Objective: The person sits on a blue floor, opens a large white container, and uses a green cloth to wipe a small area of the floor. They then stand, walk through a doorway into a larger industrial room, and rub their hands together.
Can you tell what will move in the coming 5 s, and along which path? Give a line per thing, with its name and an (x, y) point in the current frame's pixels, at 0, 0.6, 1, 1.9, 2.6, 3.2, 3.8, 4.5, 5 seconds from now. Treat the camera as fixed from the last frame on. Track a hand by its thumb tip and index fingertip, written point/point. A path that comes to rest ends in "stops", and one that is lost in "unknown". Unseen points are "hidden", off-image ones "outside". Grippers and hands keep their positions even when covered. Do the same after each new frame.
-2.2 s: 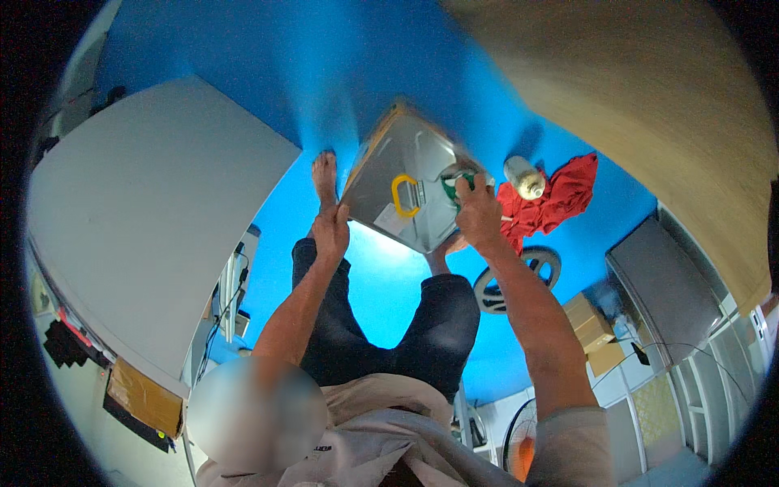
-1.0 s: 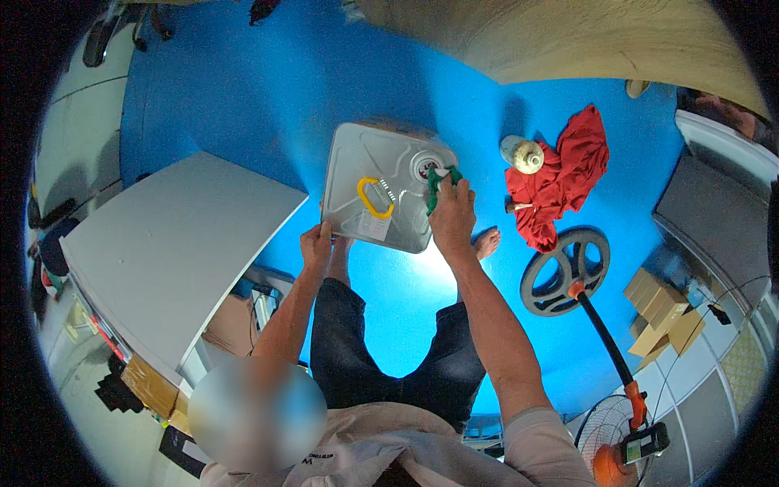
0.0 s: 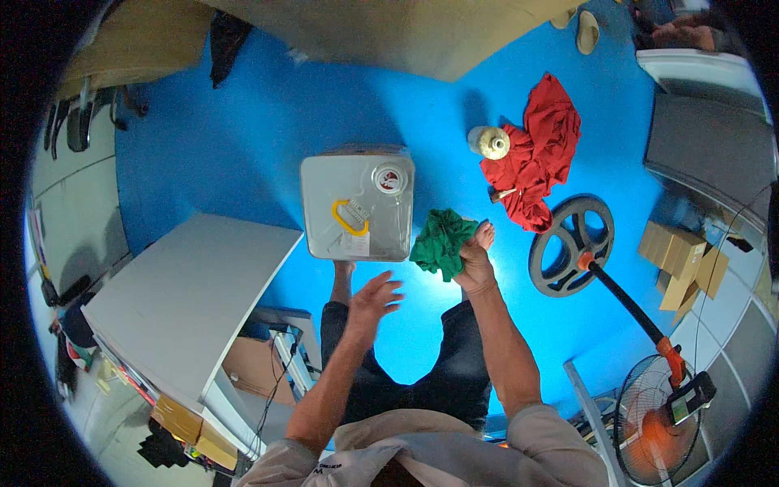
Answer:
square metal can with yellow handle: (358, 205) (358, 205) (358, 205) (358, 205) (357, 204) (357, 205) (341, 198) (208, 170) (162, 123)
green cloth: (442, 242) (466, 246) (469, 237) (475, 256) outside hidden hidden outside outside
left hand: (388, 288)/(389, 275) (423, 253)/(424, 244) (421, 234)/(423, 223) (337, 239)/(332, 240) (362, 202)/(363, 200) (367, 197)/(372, 205) (353, 187)/(359, 194) (226, 157)/(231, 162) (189, 133)/(192, 134)
right hand: (456, 246)/(445, 219) (497, 254)/(485, 224) (492, 247)/(488, 233) (486, 260)/(485, 240) unknown

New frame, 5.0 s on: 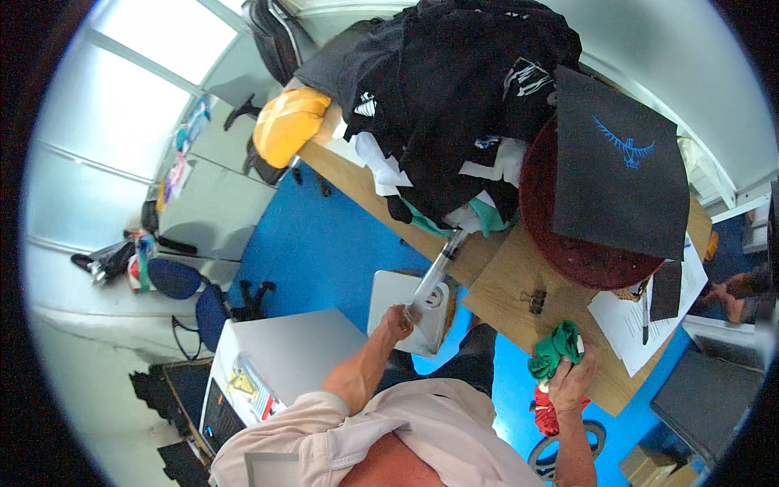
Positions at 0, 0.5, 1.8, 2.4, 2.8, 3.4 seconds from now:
square metal can with yellow handle: (409, 312) (411, 282) (420, 239) (430, 237) (437, 236) (437, 236)
green cloth: (556, 349) (580, 359) (620, 379) (575, 344) (566, 337) (489, 483)
left hand: (404, 303)/(408, 309) (416, 275)/(412, 274) (441, 228)/(439, 227) (343, 330)/(341, 329) (362, 304)/(366, 301) (538, 423)/(555, 416)
right hand: (565, 361)/(584, 343) (586, 369)/(607, 369) (601, 350)/(615, 340) (576, 351)/(593, 346) (572, 342)/(586, 340) outside

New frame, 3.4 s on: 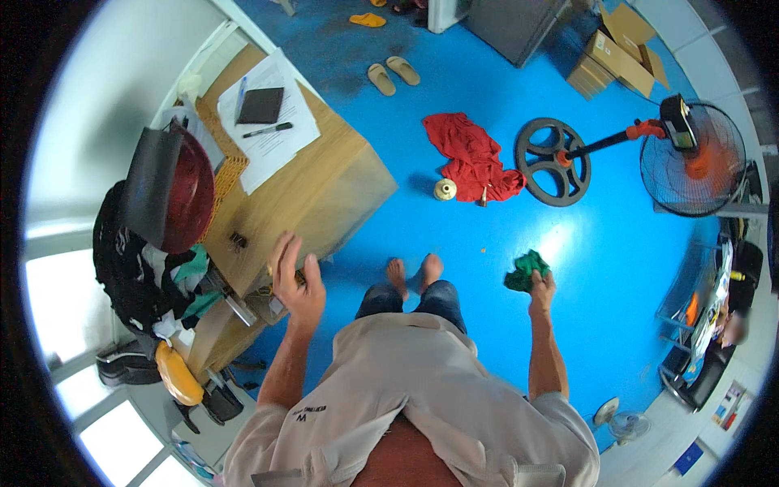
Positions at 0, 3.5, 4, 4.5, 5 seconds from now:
green cloth: (526, 270) (462, 216) stops
brown cap with white nozzle: (483, 196) (483, 196) (484, 198) (495, 203) (458, 186)
right hand: (535, 271)/(537, 264) (458, 234)/(457, 217) (486, 198)/(496, 201) (492, 207)/(497, 206) (458, 191)/(458, 181)

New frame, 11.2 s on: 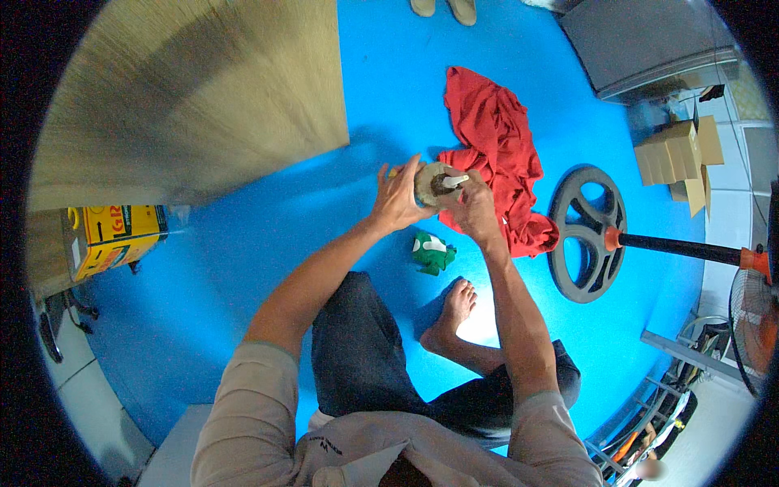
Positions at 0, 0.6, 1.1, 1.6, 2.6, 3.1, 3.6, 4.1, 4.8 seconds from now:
green cloth: (432, 252) (432, 252) (432, 252) (432, 252) (427, 235) (401, 263) (457, 239) (436, 243) (435, 245)
stained white plastic bottle: (432, 185) (434, 185) (435, 184) (440, 186) (294, 208) (300, 207) (297, 207) (295, 209) (301, 207)
brown cap with white nozzle: (447, 183) (449, 183) (448, 183) (443, 180) (267, 205) (270, 207) (270, 208) (269, 210) (276, 207)
left hand: (437, 211)/(418, 155) (439, 209)/(421, 156) (438, 213)/(423, 155) (442, 212)/(427, 154) (301, 225)/(255, 193) (303, 226)/(263, 192) (304, 226)/(262, 193) (304, 228)/(262, 195) (310, 226)/(267, 194)
right hand: (441, 201)/(448, 174) (445, 197)/(450, 172) (439, 192)/(455, 175) (448, 247)/(466, 235) (400, 244)/(418, 227) (385, 272)/(390, 256) (453, 239)/(460, 236) (424, 251)/(434, 239) (438, 240)/(435, 235)

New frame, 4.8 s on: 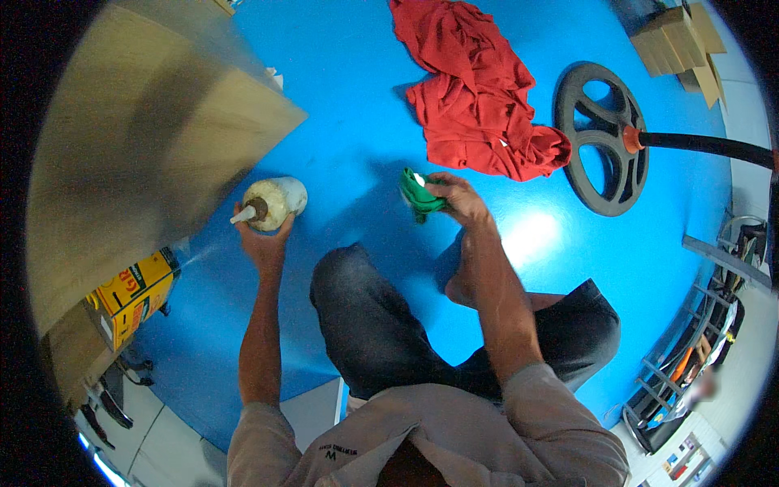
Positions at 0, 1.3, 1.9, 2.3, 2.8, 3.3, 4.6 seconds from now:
green cloth: (421, 194) (419, 194) (406, 203) (387, 222) (432, 177) (406, 210) (411, 200)
right hand: (427, 185)/(424, 179) (424, 213)/(423, 187) (411, 224)/(406, 207) (394, 241)/(389, 231) (437, 199)/(433, 186) (415, 227)/(411, 216) (408, 218)/(405, 208)

